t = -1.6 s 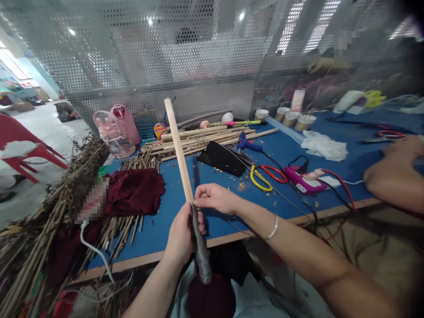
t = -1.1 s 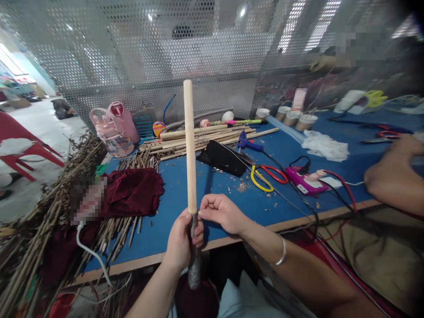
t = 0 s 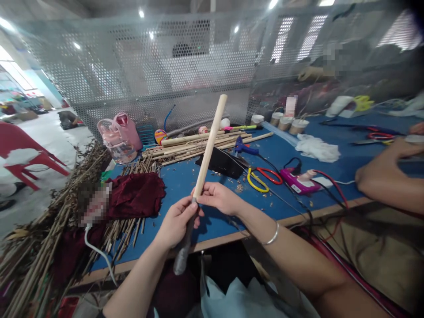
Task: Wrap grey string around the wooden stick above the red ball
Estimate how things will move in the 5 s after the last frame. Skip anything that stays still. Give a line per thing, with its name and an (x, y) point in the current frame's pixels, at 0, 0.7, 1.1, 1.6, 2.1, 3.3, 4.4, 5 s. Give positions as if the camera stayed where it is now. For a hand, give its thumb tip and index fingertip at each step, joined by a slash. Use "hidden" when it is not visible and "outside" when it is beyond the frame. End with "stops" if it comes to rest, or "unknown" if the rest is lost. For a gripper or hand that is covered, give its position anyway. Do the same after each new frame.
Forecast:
wooden stick with dark red ball end: (196, 200) (172, 206) (169, 210) (181, 201) (190, 196) (190, 180) (190, 166) (194, 175)
thin grey string: (233, 227) (205, 196) (219, 246) (223, 232) (227, 222) (230, 208) (227, 194) (226, 202)
left hand: (199, 202)/(202, 204) (172, 204)/(180, 206) (169, 207)/(179, 208) (186, 201)/(189, 204) (195, 199)/(192, 204) (199, 179)/(191, 183) (191, 163)/(195, 173) (193, 170)/(194, 172)
right hand: (196, 199)/(192, 196) (226, 185)/(215, 181) (254, 168)/(256, 157) (192, 208)/(188, 191) (194, 196)/(189, 194) (188, 175)/(189, 176) (192, 162)/(189, 166) (194, 171)/(190, 172)

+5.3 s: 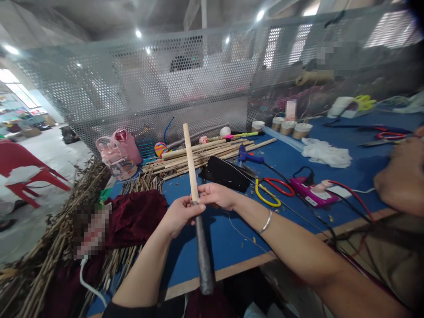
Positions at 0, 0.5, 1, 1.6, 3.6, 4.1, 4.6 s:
wooden stick with dark red ball end: (196, 204) (194, 211) (198, 188) (198, 193) (172, 198) (172, 198) (168, 194)
thin grey string: (238, 231) (240, 236) (249, 224) (237, 221) hidden (212, 238) (208, 233)
left hand: (205, 205)/(201, 204) (201, 215)/(202, 217) (202, 187)/(199, 190) (204, 193)/(192, 182) (176, 185)/(172, 187) (174, 185)/(172, 186) (171, 185)/(168, 186)
right hand: (197, 201)/(192, 200) (197, 209)/(188, 207) (197, 184)/(198, 184) (197, 185)/(198, 189) unknown

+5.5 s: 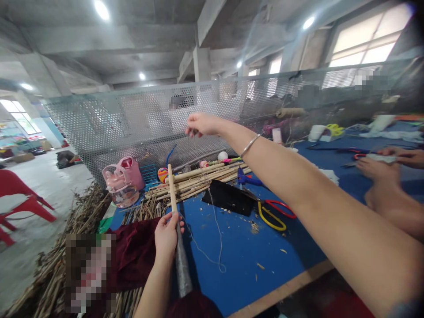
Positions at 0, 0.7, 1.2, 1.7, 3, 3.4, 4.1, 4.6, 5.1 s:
wooden stick with dark red ball end: (176, 221) (176, 221) (176, 221) (180, 222) (202, 223) (206, 227) (203, 228) (205, 230) (207, 233)
thin grey string: (217, 225) (190, 156) (208, 197) (237, 267) (230, 254) (233, 258) (234, 259) (235, 260) (237, 263)
left hand: (177, 213)/(175, 213) (178, 212)/(176, 213) (178, 212)/(176, 213) (183, 213)/(180, 212) (204, 218)/(190, 210) (213, 226)/(202, 219) (212, 227)/(195, 215) (217, 235)/(202, 214) (205, 232)/(208, 233)
right hand: (186, 125)/(189, 126) (183, 87)/(187, 93) unknown

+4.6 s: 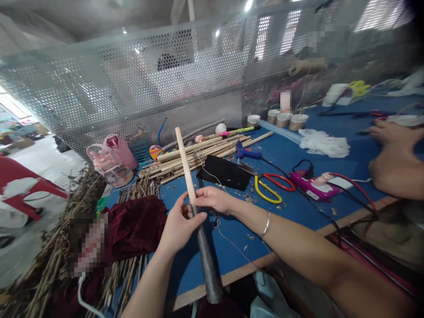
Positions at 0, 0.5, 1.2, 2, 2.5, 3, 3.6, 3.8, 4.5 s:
wooden stick with dark red ball end: (194, 208) (196, 210) (195, 211) (193, 211) (189, 212) stops
thin grey string: (223, 235) (225, 237) (225, 236) (225, 236) (225, 237) (233, 228) stops
left hand: (206, 212)/(193, 192) (194, 209)/(197, 210) (194, 206)/(195, 209) (190, 205)/(195, 210) (186, 206)/(191, 213) (188, 206)/(190, 210) (185, 207)/(186, 211) (187, 206)/(189, 210) (183, 206)/(186, 213)
right hand: (192, 203)/(191, 206) (192, 205)/(190, 208) (195, 205)/(190, 209) (196, 209)/(201, 209) (197, 212)/(202, 212) (191, 197)/(190, 188) (191, 203)/(194, 203) (190, 207)/(188, 189) (189, 209)/(195, 211)

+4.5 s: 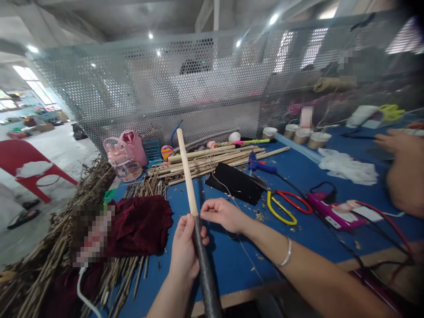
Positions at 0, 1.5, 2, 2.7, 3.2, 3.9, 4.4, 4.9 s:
wooden stick with dark red ball end: (195, 218) (203, 224) (208, 220) (202, 206) (205, 215) (205, 215) (202, 219) (200, 217)
thin grey string: (241, 243) (255, 260) (255, 260) (240, 239) (246, 255) stops
left hand: (193, 213)/(194, 219) (213, 232)/(207, 226) (213, 220)/(211, 225) (211, 208)/(199, 218) (219, 221)/(214, 222) (203, 210)/(212, 221) (201, 216)/(208, 223) (200, 210)/(207, 222)
right hand: (199, 216)/(203, 219) (207, 220)/(198, 218) (210, 214)/(209, 216) (201, 202)/(208, 205) (203, 211)/(204, 211) (206, 211)/(203, 212) (204, 216)/(197, 214) (203, 217)/(199, 214)

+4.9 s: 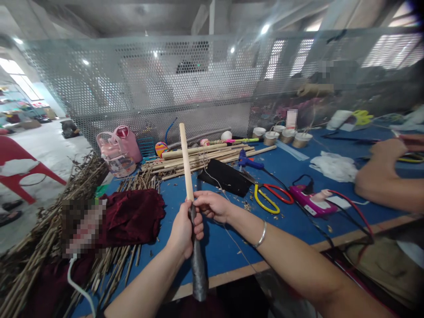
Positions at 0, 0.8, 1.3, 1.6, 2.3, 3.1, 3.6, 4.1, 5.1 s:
thin grey string: (231, 237) (229, 241) (231, 243) (231, 240) (232, 242) (232, 241) (231, 243) (235, 246) (231, 243)
left hand: (191, 199)/(198, 210) (204, 208)/(194, 214) (202, 214)/(201, 215) (203, 213)/(202, 214) (204, 214)/(194, 217) (195, 208)/(198, 213) (200, 218)/(196, 222) (203, 219)/(189, 204) (199, 219)/(187, 213)

